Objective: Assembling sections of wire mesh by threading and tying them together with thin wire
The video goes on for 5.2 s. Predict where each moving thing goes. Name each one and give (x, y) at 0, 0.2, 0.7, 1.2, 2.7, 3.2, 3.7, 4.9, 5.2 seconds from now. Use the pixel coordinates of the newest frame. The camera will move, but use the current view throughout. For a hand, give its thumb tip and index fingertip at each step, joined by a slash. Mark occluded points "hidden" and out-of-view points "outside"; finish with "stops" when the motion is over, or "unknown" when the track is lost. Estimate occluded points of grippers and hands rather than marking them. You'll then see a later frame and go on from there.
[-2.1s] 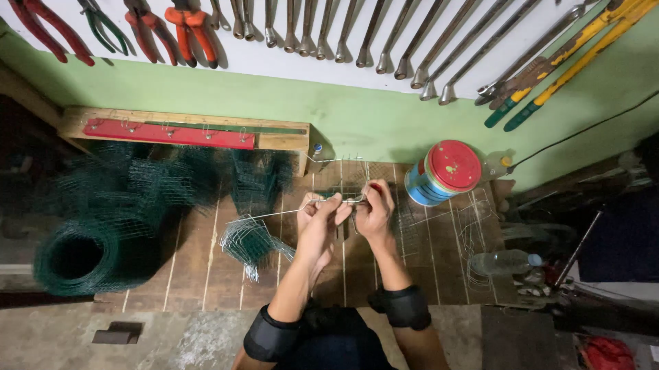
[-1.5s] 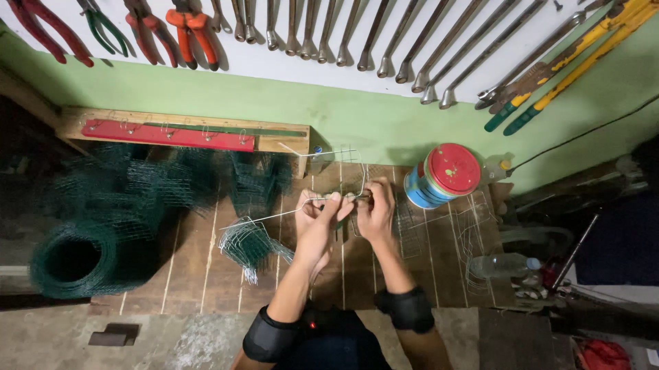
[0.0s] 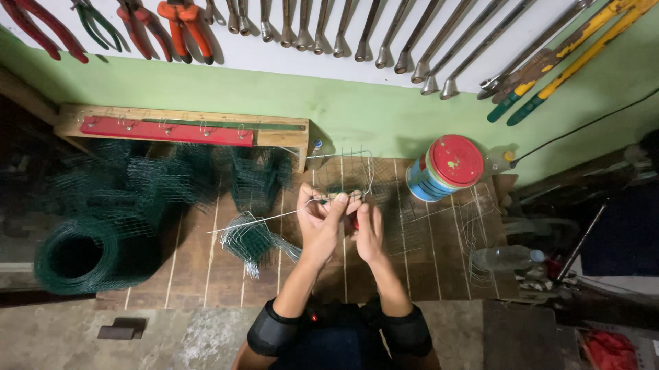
bent wire frame with mesh panel: (344, 177) (345, 176) (344, 176) (345, 177) (345, 180) (346, 180) (366, 188) (410, 196) (415, 192)
red-handled pliers: (357, 216) (359, 219) (360, 219) (361, 217) (358, 225) (358, 218) (388, 215) (433, 211) (433, 218)
left hand: (342, 197)/(323, 197) (344, 196)/(323, 198) (344, 196)/(324, 197) (344, 198)/(325, 197) (344, 201)/(324, 202) (344, 200)/(326, 202) (361, 204)/(343, 196) (384, 232)/(390, 177) (390, 225)/(386, 171)
right hand: (365, 203)/(349, 211) (371, 203)/(353, 209) (374, 201)/(352, 212) (367, 203)/(349, 216) (368, 206)/(349, 221) (369, 207)/(351, 218) (379, 207)/(374, 203) (424, 200)/(421, 206) (430, 206)/(422, 203)

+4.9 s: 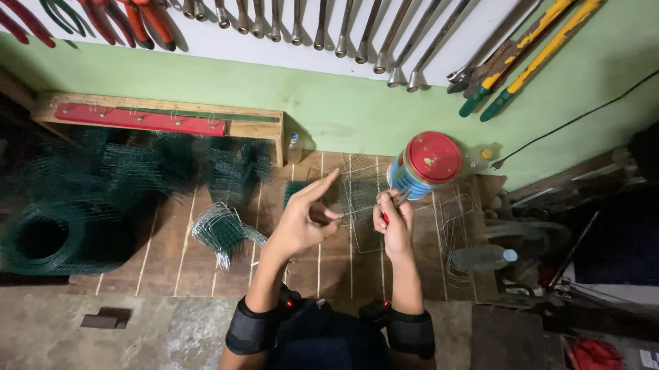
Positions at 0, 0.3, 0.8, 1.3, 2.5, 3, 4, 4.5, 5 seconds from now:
bent wire frame with mesh panel: (360, 189) (365, 185) (368, 185) (367, 186) (365, 180) (361, 178) (343, 165) stops
red-handled pliers: (392, 207) (391, 213) (376, 217) (377, 223) (378, 220) (372, 210) (337, 211) (331, 209) (329, 204)
left hand: (334, 225)/(339, 169) (340, 218)/(335, 163) (345, 223)/(340, 160) (347, 225)/(338, 162) (346, 219)/(332, 160) (340, 217)/(330, 159) (313, 207)/(298, 142) (312, 211)/(296, 146) (308, 209)/(295, 142)
right hand: (384, 195)/(381, 202) (388, 201)/(381, 198) (359, 216)/(358, 218) (357, 219)/(354, 215) (357, 216)/(350, 212) (352, 209)/(352, 202) (345, 208)/(332, 212) (335, 205)/(330, 210) (331, 203)/(325, 206)

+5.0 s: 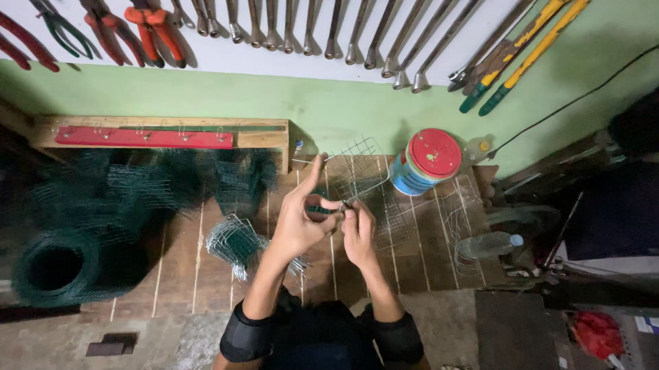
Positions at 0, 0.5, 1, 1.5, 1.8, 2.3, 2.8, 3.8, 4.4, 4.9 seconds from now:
bent wire frame with mesh panel: (356, 171) (355, 174) (357, 175) (357, 186) (352, 179) (339, 164) (340, 172) (345, 175) (353, 181) (336, 182)
red-handled pliers: (346, 210) (346, 214) (345, 212) (348, 215) (346, 210) (336, 205) (330, 206) (338, 213) (345, 214) (372, 206)
left hand: (332, 216)/(317, 152) (333, 221)/(317, 156) (330, 221)/(319, 155) (333, 231)/(325, 169) (326, 227)/(315, 162) (321, 202)/(295, 157) (318, 207)/(312, 176) (326, 217)/(297, 159) (329, 230)/(310, 162) (317, 231)/(297, 162)
right hand: (348, 208)/(341, 212) (348, 209)/(346, 213) (348, 209)/(347, 204) (340, 210)/(347, 200) (337, 204)/(346, 201) (338, 209)/(333, 204) (336, 208)/(325, 211) (339, 212)/(333, 206) (340, 210)/(341, 202) (378, 199)/(369, 194)

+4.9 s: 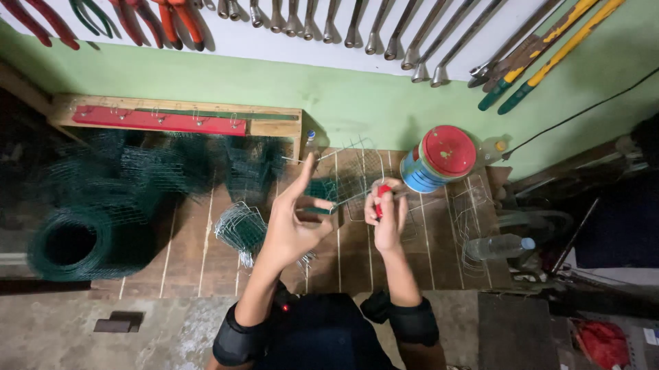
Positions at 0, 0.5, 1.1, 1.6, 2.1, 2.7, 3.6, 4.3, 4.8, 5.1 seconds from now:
bent wire frame with mesh panel: (348, 173) (354, 161) (363, 153) (379, 155) (381, 160) (382, 170) (380, 170) (373, 168) stops
red-handled pliers: (382, 199) (394, 179) (411, 185) (412, 190) (425, 190) (416, 193) stops
left hand: (326, 222)/(309, 150) (342, 190)/(293, 139) (352, 173)/(344, 156) (371, 177)/(364, 159) (374, 182)/(367, 164) (378, 190)/(373, 173) (375, 193)/(366, 174) (370, 191)/(360, 173) stops
right hand: (389, 192)/(380, 187) (380, 166)/(380, 164) (393, 176)/(400, 162) (399, 187)/(397, 177) (411, 181)/(412, 174) (398, 184)/(399, 187) (399, 183)/(401, 184) (393, 188)/(393, 185) (391, 187)/(392, 186) (397, 183)/(398, 182)

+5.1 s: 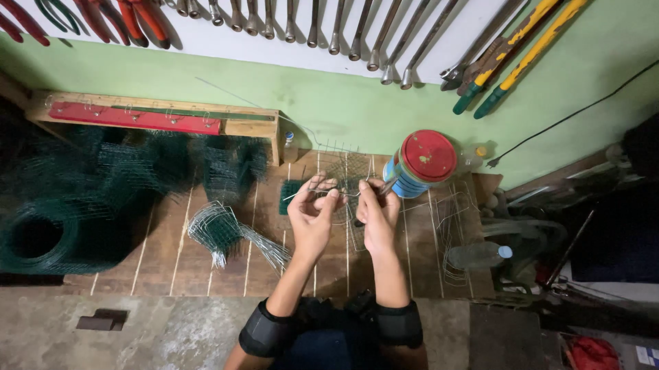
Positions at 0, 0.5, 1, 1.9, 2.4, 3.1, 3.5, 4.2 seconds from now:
bent wire frame with mesh panel: (340, 170) (339, 169) (331, 169) (331, 171) (330, 172) (330, 174) (317, 169) (301, 182)
red-handled pliers: (379, 195) (378, 193) (369, 197) (366, 204) (368, 208) (367, 204) (343, 194) (324, 200)
left hand: (334, 193)/(325, 174) (333, 193)/(324, 175) (333, 196)/(317, 169) (333, 197)/(325, 179) (335, 197)/(330, 182) (337, 198)/(332, 185) (322, 191)/(313, 179) (312, 194)/(307, 189)
right hand: (362, 185)/(364, 185) (362, 186)/(366, 185) (352, 191)/(349, 194) (354, 198)/(349, 189) (345, 199)/(359, 185) (350, 194)/(349, 195) (344, 199)/(345, 187) (330, 197)/(320, 213)

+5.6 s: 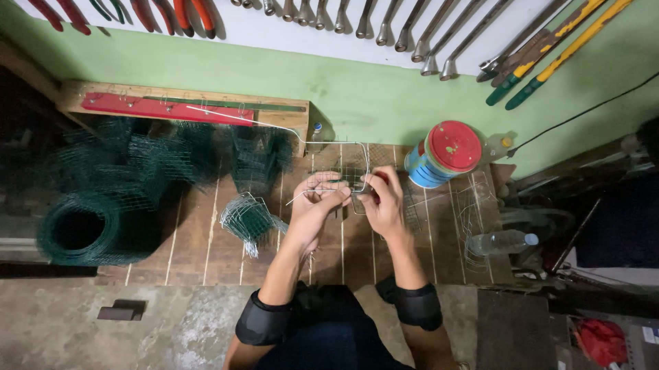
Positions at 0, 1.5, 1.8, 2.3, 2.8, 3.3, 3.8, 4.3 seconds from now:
bent wire frame with mesh panel: (342, 166) (343, 174) (348, 183) (345, 182) (335, 165) (342, 166) stops
red-handled pliers: (366, 191) (380, 199) (377, 199) (370, 204) (363, 191) (367, 192) (366, 191) (358, 191)
left hand: (344, 191)/(340, 175) (347, 195)/(342, 185) (349, 199)/(347, 192) (347, 201)/(344, 196) (340, 187)/(327, 163) (344, 190)/(338, 173) (346, 192)/(341, 175) (347, 194)/(339, 181)
right hand: (358, 196)/(366, 176) (357, 193)/(362, 194) (358, 194)/(360, 196) (360, 193)/(365, 194) (366, 193)/(363, 182) (356, 192)/(364, 177) (356, 191)/(364, 179) (358, 191)/(355, 191)

